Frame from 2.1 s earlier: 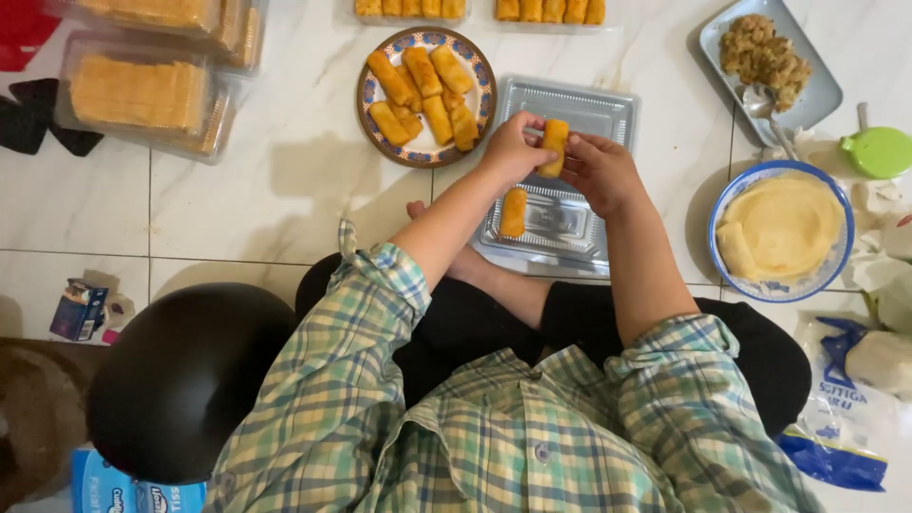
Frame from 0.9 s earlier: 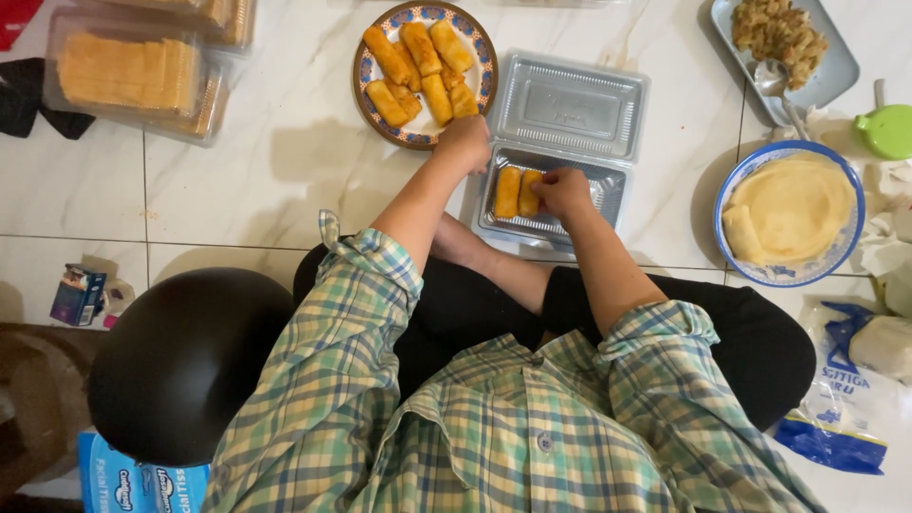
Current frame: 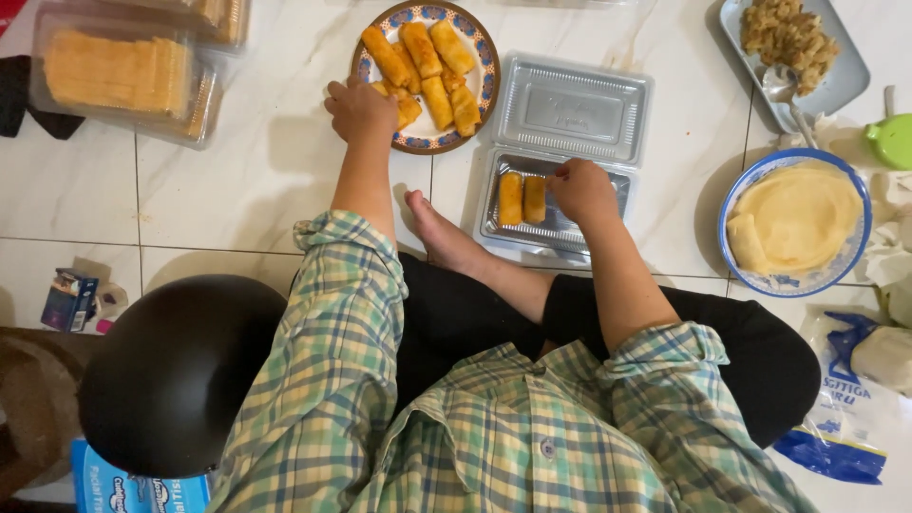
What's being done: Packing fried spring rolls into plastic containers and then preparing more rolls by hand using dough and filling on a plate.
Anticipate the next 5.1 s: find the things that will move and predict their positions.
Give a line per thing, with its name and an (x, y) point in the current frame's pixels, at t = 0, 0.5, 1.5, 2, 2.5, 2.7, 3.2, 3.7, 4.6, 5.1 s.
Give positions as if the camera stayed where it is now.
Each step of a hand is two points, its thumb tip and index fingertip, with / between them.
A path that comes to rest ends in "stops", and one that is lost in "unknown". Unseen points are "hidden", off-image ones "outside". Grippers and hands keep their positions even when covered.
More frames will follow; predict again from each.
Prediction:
fried spring roll: (382, 97) (389, 93) (561, 202) (550, 204) stops
fried spring roll: (385, 56) (385, 56) (385, 56) (385, 56) (385, 56) (385, 56) (384, 50) (380, 53) (578, 125) (579, 184)
left hand: (390, 97)/(353, 84) (401, 99)/(365, 70) (520, 162)/(518, 143) (494, 145)/(498, 140) (491, 144)/(500, 139) (475, 139)/(482, 126) (386, 61)/(366, 49) (383, 61)/(361, 47) (578, 140)/(569, 105) (576, 182)/(564, 139)
right hand: (556, 180)/(557, 177) (573, 162)/(569, 163) (560, 207)/(573, 181) (552, 205)/(563, 190) (564, 196)/(567, 185) (565, 198)/(567, 187) (593, 151)/(595, 148) (593, 140)/(592, 132) (602, 129)/(589, 127) (582, 171)/(585, 165)

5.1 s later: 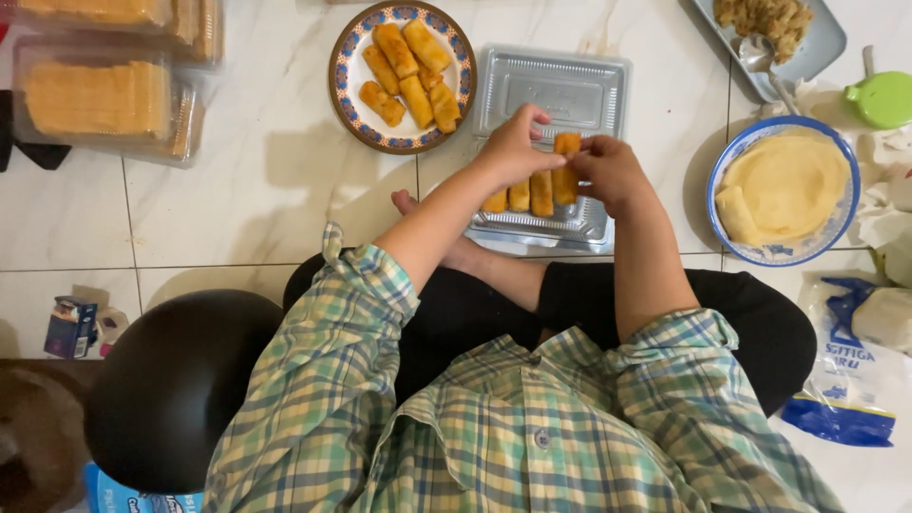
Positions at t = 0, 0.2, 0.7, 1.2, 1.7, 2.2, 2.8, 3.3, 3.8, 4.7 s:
fried spring roll: (566, 167) (565, 189) (562, 196) (552, 197) (562, 186) stops
fried spring roll: (382, 103) (382, 103) (390, 109) (391, 107) (394, 116) (452, 129) (549, 151) (588, 178) (581, 179) hidden
left hand: (563, 166)/(547, 124) (519, 121)/(502, 88) (367, 86)/(348, 62) (388, 102)/(356, 67) (393, 118)/(363, 92) (412, 92)/(430, 77) (548, 169)/(556, 124) (483, 112)/(473, 66) (441, 94)/(427, 64) (490, 121)/(493, 121)
right hand: (568, 154)/(572, 149) (565, 173)/(571, 171) (582, 183)/(579, 178) (572, 193)/(575, 179) (578, 184)/(583, 164) (598, 132)/(597, 109) (539, 185)/(544, 126) (593, 172)/(604, 163) (589, 185)/(596, 174) (575, 155)/(576, 162)

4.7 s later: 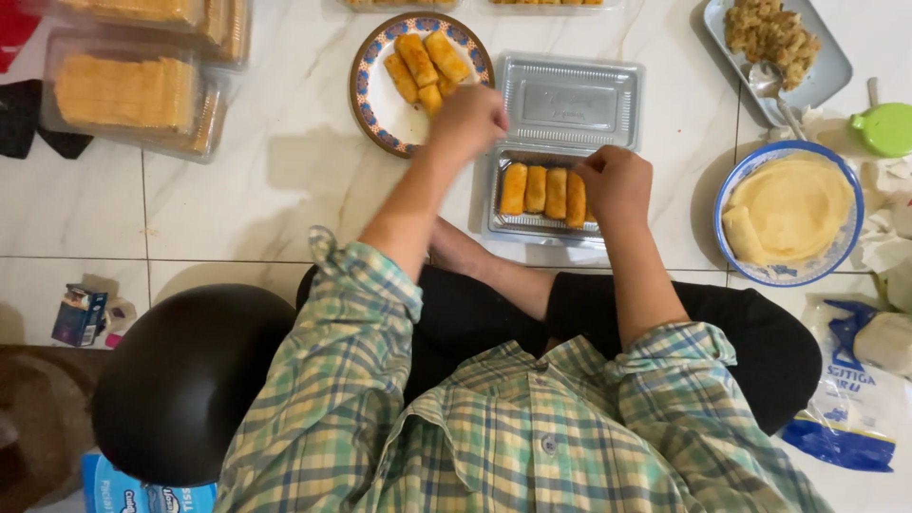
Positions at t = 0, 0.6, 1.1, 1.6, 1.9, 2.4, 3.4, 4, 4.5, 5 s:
left hand: (504, 133)/(507, 133) (544, 181)/(541, 181) (540, 184)/(542, 180) (527, 191)/(529, 186) (532, 183)/(538, 173) (486, 136)/(495, 122) (489, 140)/(488, 119) (504, 92)/(501, 94) (506, 93)/(509, 93) (512, 89)/(517, 87)
right hand: (585, 169)/(585, 176) (571, 182)/(564, 182) (567, 186)/(575, 187) (574, 180)/(570, 172) (571, 182)/(570, 183) (651, 134)/(647, 122) (638, 142)/(647, 132) (662, 105)/(681, 103) (664, 106)/(694, 73) (639, 97)/(611, 86)

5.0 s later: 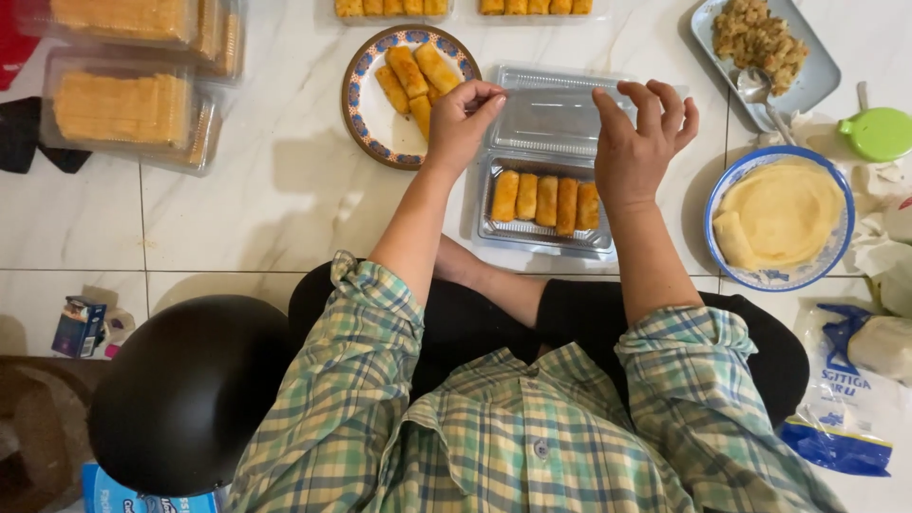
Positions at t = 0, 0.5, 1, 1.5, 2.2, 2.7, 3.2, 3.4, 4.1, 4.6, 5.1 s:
fried spring roll: (504, 195) (504, 195) (504, 195) (504, 195) (504, 195) (497, 196) (499, 185) (492, 188) (496, 179) (499, 121) (522, 108)
fried spring roll: (527, 197) (527, 197) (527, 197) (527, 197) (527, 197) (520, 197) (522, 185) (515, 188) (520, 173) (527, 111) (551, 95)
fried spring roll: (547, 200) (547, 200) (547, 200) (547, 200) (547, 200) (540, 202) (543, 190) (537, 194) (545, 174) (554, 110) (576, 104)
fried spring roll: (567, 205) (567, 205) (567, 205) (567, 205) (567, 205) (560, 209) (563, 195) (556, 200) (569, 176) (585, 104) (613, 85)
fried spring roll: (587, 205) (587, 205) (587, 205) (587, 205) (587, 205) (580, 209) (584, 201) (576, 206) (596, 177) (615, 102) (643, 80)
clear plastic clamshell container: (559, 160) (559, 159) (559, 159) (557, 164) (559, 163) (553, 163) (552, 154) (548, 155) (551, 151) (552, 93) (567, 78)
left hand: (501, 98)/(506, 96) (507, 104)/(515, 93) (510, 109)/(515, 93) (505, 145)/(506, 131) (496, 148)/(494, 145) (492, 143)/(487, 142) (488, 127)/(488, 128) (484, 127)/(486, 129) (465, 114)/(465, 113) (476, 60)/(481, 32) (494, 86)/(508, 39)
right hand: (627, 105)/(598, 94) (629, 105)/(602, 85) (602, 116)/(604, 105) (601, 129)/(620, 122) (623, 172)/(622, 153) (620, 168)/(624, 165) (611, 159)/(619, 152) (603, 196)/(616, 159) (602, 156)/(591, 149) (624, 108)/(606, 83) (682, 44)/(607, 76)

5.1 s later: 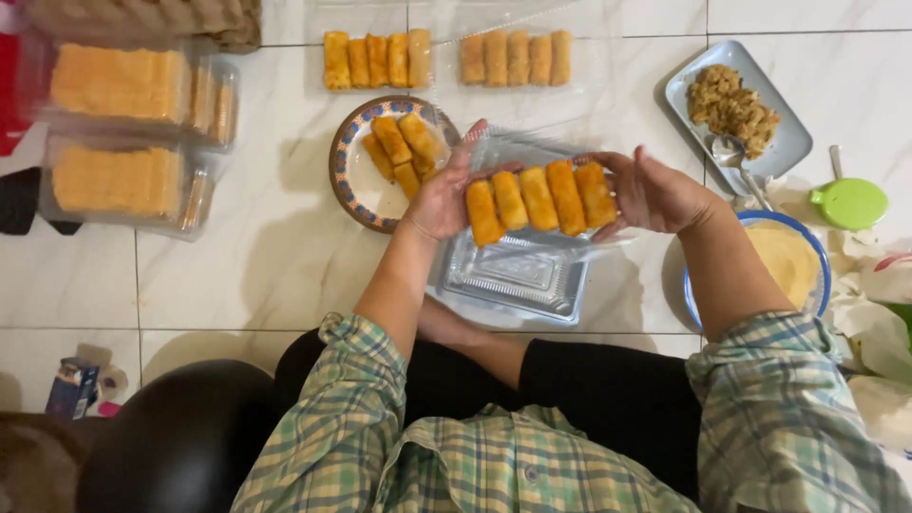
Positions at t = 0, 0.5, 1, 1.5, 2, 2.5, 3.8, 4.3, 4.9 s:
fried spring roll: (483, 212) (481, 203) (483, 199) (485, 197) (487, 199) (494, 203) (634, 85) (623, 66) (623, 68)
fried spring roll: (510, 201) (499, 195) (495, 191) (498, 190) (500, 193) (508, 201) (649, 103) (636, 82) (636, 83)
fried spring roll: (539, 198) (528, 192) (525, 188) (528, 188) (530, 190) (537, 202) (674, 110) (658, 89) (657, 87)
fried spring roll: (566, 198) (561, 187) (559, 182) (561, 182) (563, 184) (568, 200) (699, 114) (679, 92) (677, 93)
fried spring roll: (594, 194) (592, 182) (592, 177) (594, 175) (596, 180) (599, 197) (724, 121) (700, 94) (700, 93)
clear plastic clamshell container: (534, 164) (522, 149) (520, 142) (524, 139) (527, 139) (538, 153) (676, 90) (660, 70) (658, 71)
blue rectangular tray of filling: (738, 114) (735, 115) (743, 118) (716, 153) (701, 203) (687, 217) stops
blue-rimmed bowl of wrappers: (760, 276) (760, 276) (760, 276) (764, 282) (775, 315) (749, 271) stops
left hand: (465, 170)/(479, 124) (459, 166)/(472, 113) (459, 161)/(470, 110) (461, 159)/(472, 109) (465, 163)/(476, 109) (473, 171)/(489, 117) (480, 140)/(500, 119) (478, 142)/(497, 121) (481, 145)/(503, 127)
right hand: (638, 144)/(574, 159) (707, 154)/(713, 149) (730, 168)/(722, 174) (727, 201)/(720, 211) (713, 248)/(709, 253) (652, 219)/(637, 202) (743, 119)/(750, 66) (721, 87)/(749, 53) (702, 129)/(732, 133)

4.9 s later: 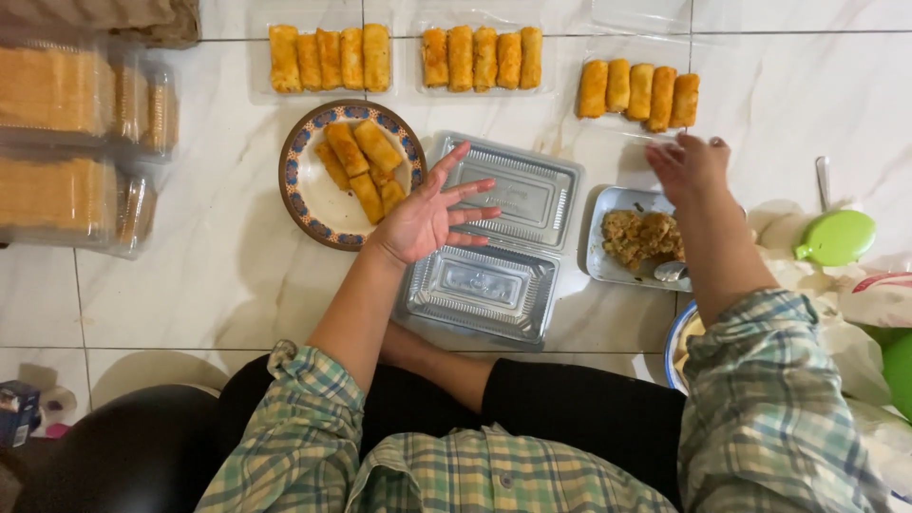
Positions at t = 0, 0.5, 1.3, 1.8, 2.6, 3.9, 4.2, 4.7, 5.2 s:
fried spring roll: (593, 88) (592, 72) (596, 61) (596, 61) (596, 61) hidden hidden hidden hidden
fried spring roll: (618, 86) (618, 63) (621, 56) (621, 56) (621, 56) hidden hidden hidden hidden
fried spring roll: (640, 91) (641, 64) (644, 58) (644, 58) (644, 58) hidden hidden hidden hidden
fried spring roll: (661, 98) (664, 66) (666, 62) (666, 62) (666, 62) hidden hidden hidden hidden
fried spring roll: (685, 100) (687, 64) (689, 63) (689, 63) (689, 63) hidden hidden hidden hidden
fried spring roll: (368, 198) (368, 198) (368, 198) (368, 194) (369, 190) (479, 272) (464, 282) (453, 279) (447, 286)
clear plastic clamshell container: (641, 74) (641, 54) (646, 65) stops
stack of clear plastic containers: (489, 244) (489, 244) (489, 244) (489, 244) (489, 244) (489, 244) (502, 232) (510, 239) (511, 236)
left hand: (436, 172)/(465, 146) (440, 174)/(467, 148) (464, 184)/(478, 159) (365, 170)/(363, 154) (390, 186)/(365, 187) (483, 256)/(470, 239) (424, 236)/(425, 231) (428, 250)/(422, 237) (336, 162)/(321, 149)
right hand: (685, 139)/(717, 143) (704, 113)/(714, 120) (648, 104)/(658, 108) (543, 199)/(540, 203) (511, 257)/(513, 235) (489, 243)/(495, 243) (467, 259)/(474, 256) (455, 264)/(473, 251) (464, 257)/(477, 259)

